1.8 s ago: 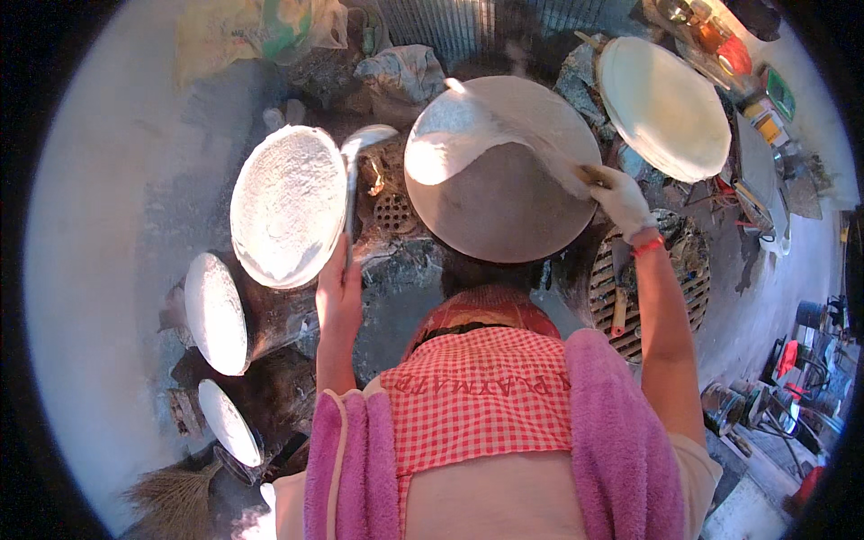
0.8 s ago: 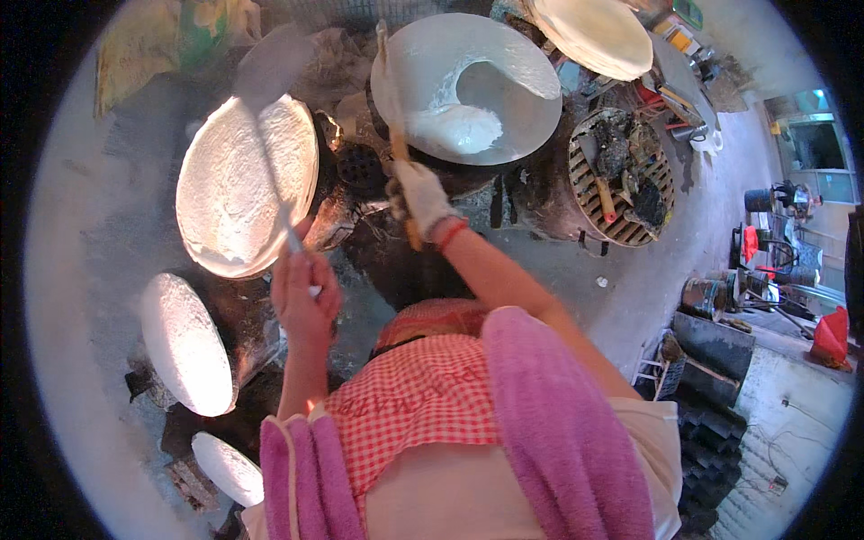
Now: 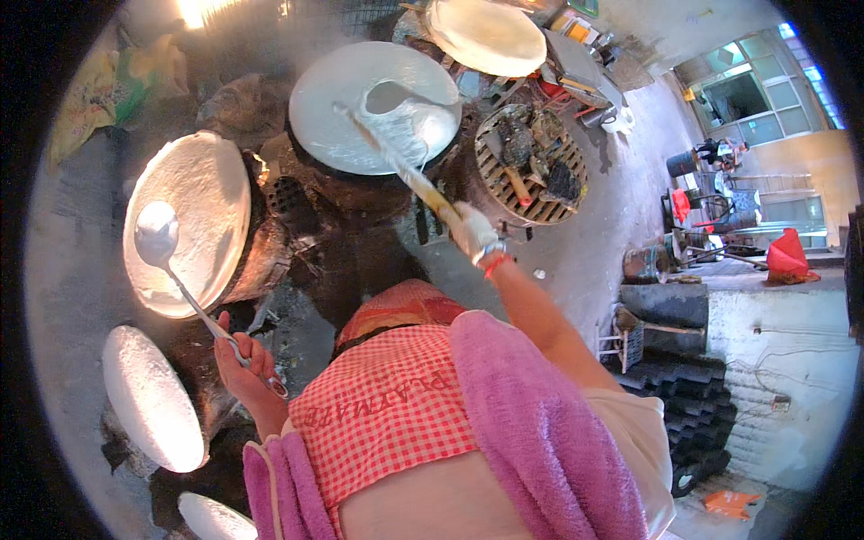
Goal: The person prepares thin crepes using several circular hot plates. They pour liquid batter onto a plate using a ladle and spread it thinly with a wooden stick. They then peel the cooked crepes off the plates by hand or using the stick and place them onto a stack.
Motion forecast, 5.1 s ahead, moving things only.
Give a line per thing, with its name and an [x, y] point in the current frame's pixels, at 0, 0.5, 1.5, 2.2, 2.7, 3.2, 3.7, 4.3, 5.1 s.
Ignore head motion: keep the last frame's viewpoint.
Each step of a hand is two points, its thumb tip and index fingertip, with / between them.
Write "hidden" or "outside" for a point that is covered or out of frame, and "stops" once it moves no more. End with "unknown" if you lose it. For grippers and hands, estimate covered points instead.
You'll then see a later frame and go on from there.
metal ladle: [182, 288] [256, 247] [216, 242] [396, 173] [292, 179] [204, 442] [227, 487] [153, 355] [166, 188]
wooden spreading stick: [405, 169] [411, 103] [433, 93] [388, 145] [384, 154] [179, 238] [121, 295] outside [551, 38]
thin round crepe: [189, 223] [189, 223] [189, 223] [189, 223] [189, 223] [189, 223] [183, 225] outside [485, 32]
left hand: [217, 336]/[223, 314] [291, 294]/[293, 271] [253, 300]/[252, 281] [401, 178]/[412, 177] [297, 273]/[309, 229] [235, 480]/[225, 452] [265, 520]/[253, 498] [204, 430]/[199, 388] [152, 269]/[171, 246]
right hand: [451, 206]/[456, 205] [445, 130]/[437, 141] [453, 148]/[450, 138] [437, 186]/[422, 185] [440, 181]/[428, 170] [259, 278]/[264, 265] [164, 264]/[170, 254] outside [526, 76]/[535, 78]

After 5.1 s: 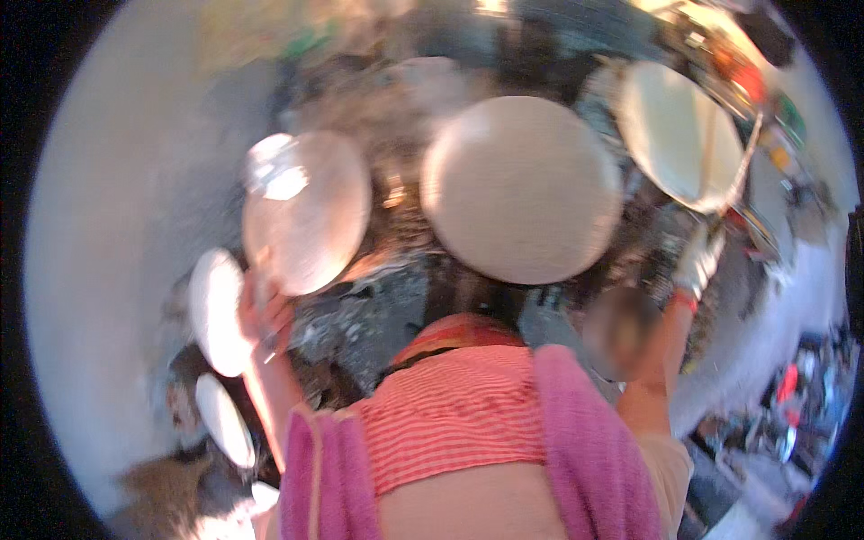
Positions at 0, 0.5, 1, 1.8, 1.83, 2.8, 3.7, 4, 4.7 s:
metal ladle: [270, 216] [301, 209] [211, 308] [196, 379] [197, 376] [185, 372] [194, 362] [218, 312] [278, 325]
wooden spreading stick: [740, 175] [373, 221] [323, 201] [319, 187] [328, 180] [271, 231] [283, 217] [290, 244] [363, 271]
left hand: [240, 288]/[265, 269] [291, 228]/[304, 221] [237, 337]/[230, 325] [234, 395]/[230, 385] [236, 392]/[232, 382] [222, 385]/[215, 375] [226, 375]/[221, 365] [242, 351]/[236, 340] [299, 386]/[279, 361]
right hand: [695, 215]/[705, 215] [404, 293]/[408, 276] [344, 249]/[350, 227] [335, 231]/[345, 211] [341, 229]/[350, 209] [313, 257]/[320, 245] [335, 213]/[323, 201] [344, 238]/[338, 227] [431, 309]/[424, 287]

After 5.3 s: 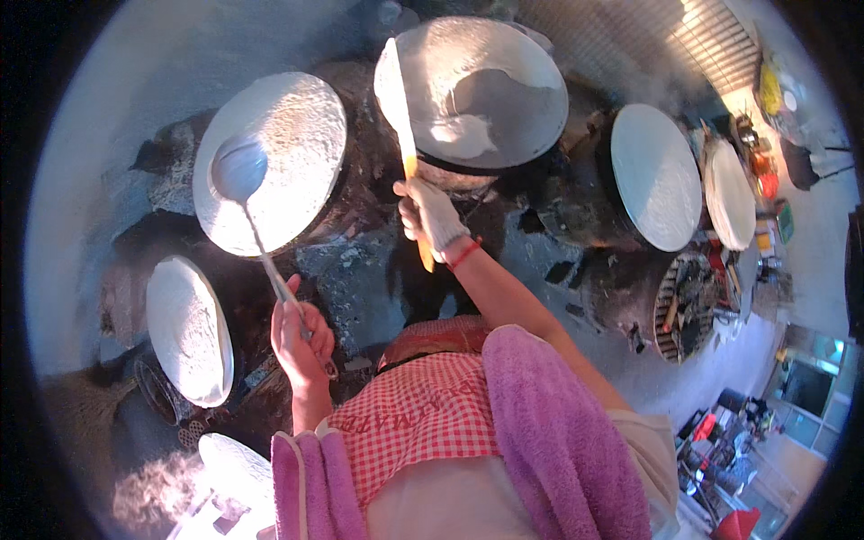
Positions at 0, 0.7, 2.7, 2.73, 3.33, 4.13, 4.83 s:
metal ladle: [259, 246] [264, 257] [380, 176] [391, 170] [463, 183] [366, 283] [301, 512]
wooden spreading stick: [406, 142] [497, 170] [492, 108] [487, 118] [482, 141] [469, 162] [199, 378]
left hand: [287, 299]/[298, 276] [294, 313]/[304, 285] [407, 237]/[400, 217] [417, 230]/[411, 211] [476, 199]/[479, 203] [396, 337]/[397, 298] [341, 527]/[327, 511]
right hand: [409, 188]/[415, 200] [538, 226]/[544, 233] [546, 165]/[537, 153] [544, 171]/[535, 158] [523, 184]/[512, 177] [527, 186]/[519, 177] [261, 347]/[252, 338]

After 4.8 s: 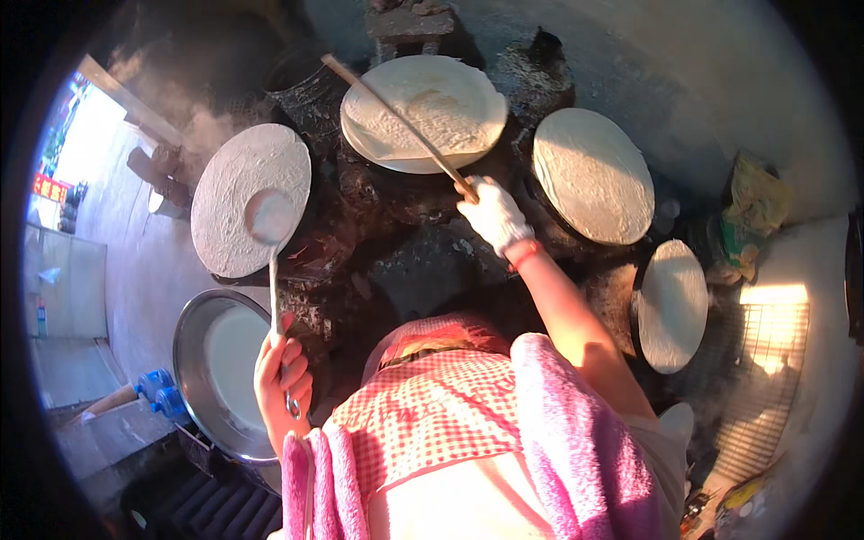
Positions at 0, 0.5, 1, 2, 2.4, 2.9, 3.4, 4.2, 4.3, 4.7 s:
metal ladle: [274, 281] [239, 329] [267, 264] [641, 306] [678, 318] [527, 195] [391, 184] [361, 168] stops
wooden spreading stick: [402, 126] [339, 97] [630, 24] outside outside [689, 385] [511, 128] [560, 110] [510, 119] [544, 115]
thin round crepe: [424, 111] [412, 103] [541, 34] [696, 517] [655, 512] [670, 502] stops
left hand: [277, 342]/[290, 317] [255, 386]/[262, 353] [265, 335]/[282, 302] [617, 319]/[617, 319] [656, 336]/[655, 336] [504, 239]/[534, 223] [366, 237]/[391, 220] [339, 223]/[363, 204] stops
right hand: [465, 202]/[467, 190] [428, 95]/[418, 93] [608, 33]/[612, 37] outside [625, 534]/[619, 536] [646, 394]/[644, 392] [535, 190]/[550, 167] [562, 161]/[548, 155] [545, 186]/[550, 173] [553, 190]/[564, 189]

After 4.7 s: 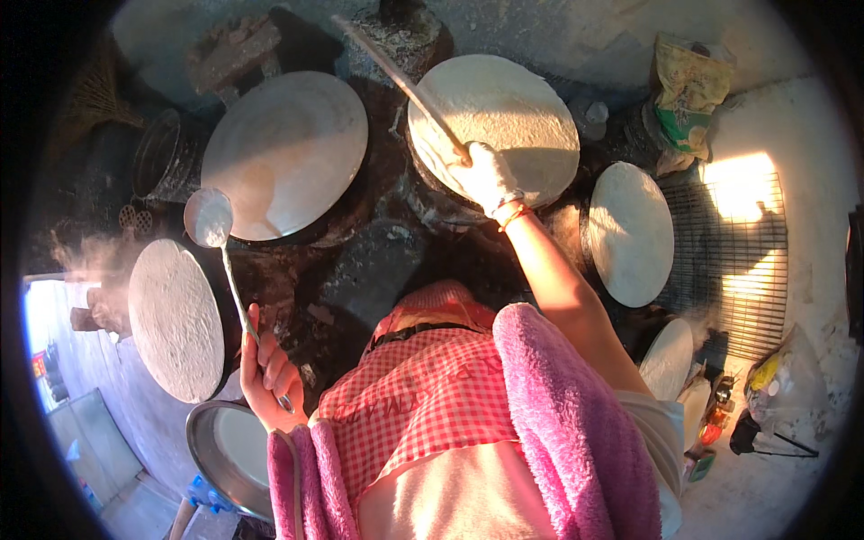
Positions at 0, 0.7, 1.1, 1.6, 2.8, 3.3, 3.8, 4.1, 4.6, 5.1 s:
metal ladle: [232, 281] [235, 280] [228, 284] [271, 235] [661, 290] [391, 471] [285, 501] [293, 460] [273, 504] outside
wooden spreading stick: [408, 90] [370, 105] [499, 53] [697, 110] [691, 469] [695, 331] [290, 470] [301, 468] [286, 475] outside
thin round crepe: [494, 130] [494, 130] [496, 127] [609, 126] [676, 412] [685, 421] stops
left hand: [245, 341]/[254, 306] [246, 340]/[255, 307] [246, 342]/[253, 308] [272, 303]/[286, 274] [644, 319]/[637, 306] [392, 485]/[418, 470] [319, 517]/[319, 509] [314, 473]/[319, 474] [290, 506]/[295, 504] outside
right hand: [450, 170]/[463, 163] [423, 149]/[436, 143] [500, 101]/[507, 110] [684, 112]/[683, 116] [671, 459]/[670, 460] [655, 391]/[668, 379] [325, 484]/[320, 466] [316, 476]/[308, 461] [325, 468]/[302, 469] outside/[237, 539]

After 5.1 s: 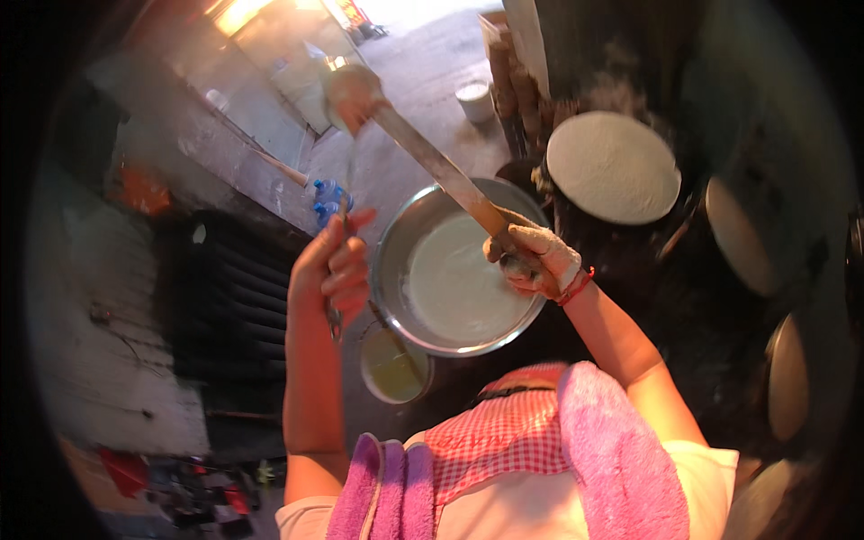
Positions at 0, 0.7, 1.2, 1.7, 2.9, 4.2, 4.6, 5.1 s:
metal ladle: [350, 175] [748, 175] [774, 245] [693, 140] [768, 110] [738, 155] [687, 137] [663, 132]
wooden spreading stick: [443, 173] [784, 302] [777, 296] [775, 228] [786, 245] [773, 269] [778, 253] [778, 218]
left hand: [340, 216]/[382, 206] [722, 176]/[740, 196] [769, 256]/[767, 260] [687, 177]/[683, 169] [779, 173]/[773, 170] [739, 204]/[719, 174] [691, 178]/[686, 167] [670, 173]/[664, 161]
right hand: [522, 233]/[494, 212] [754, 355]/[756, 341] [756, 340]/[757, 331] [768, 267]/[765, 264] [775, 273]/[772, 272] [775, 303]/[770, 304] [781, 277]/[775, 276] [787, 265]/[783, 257]

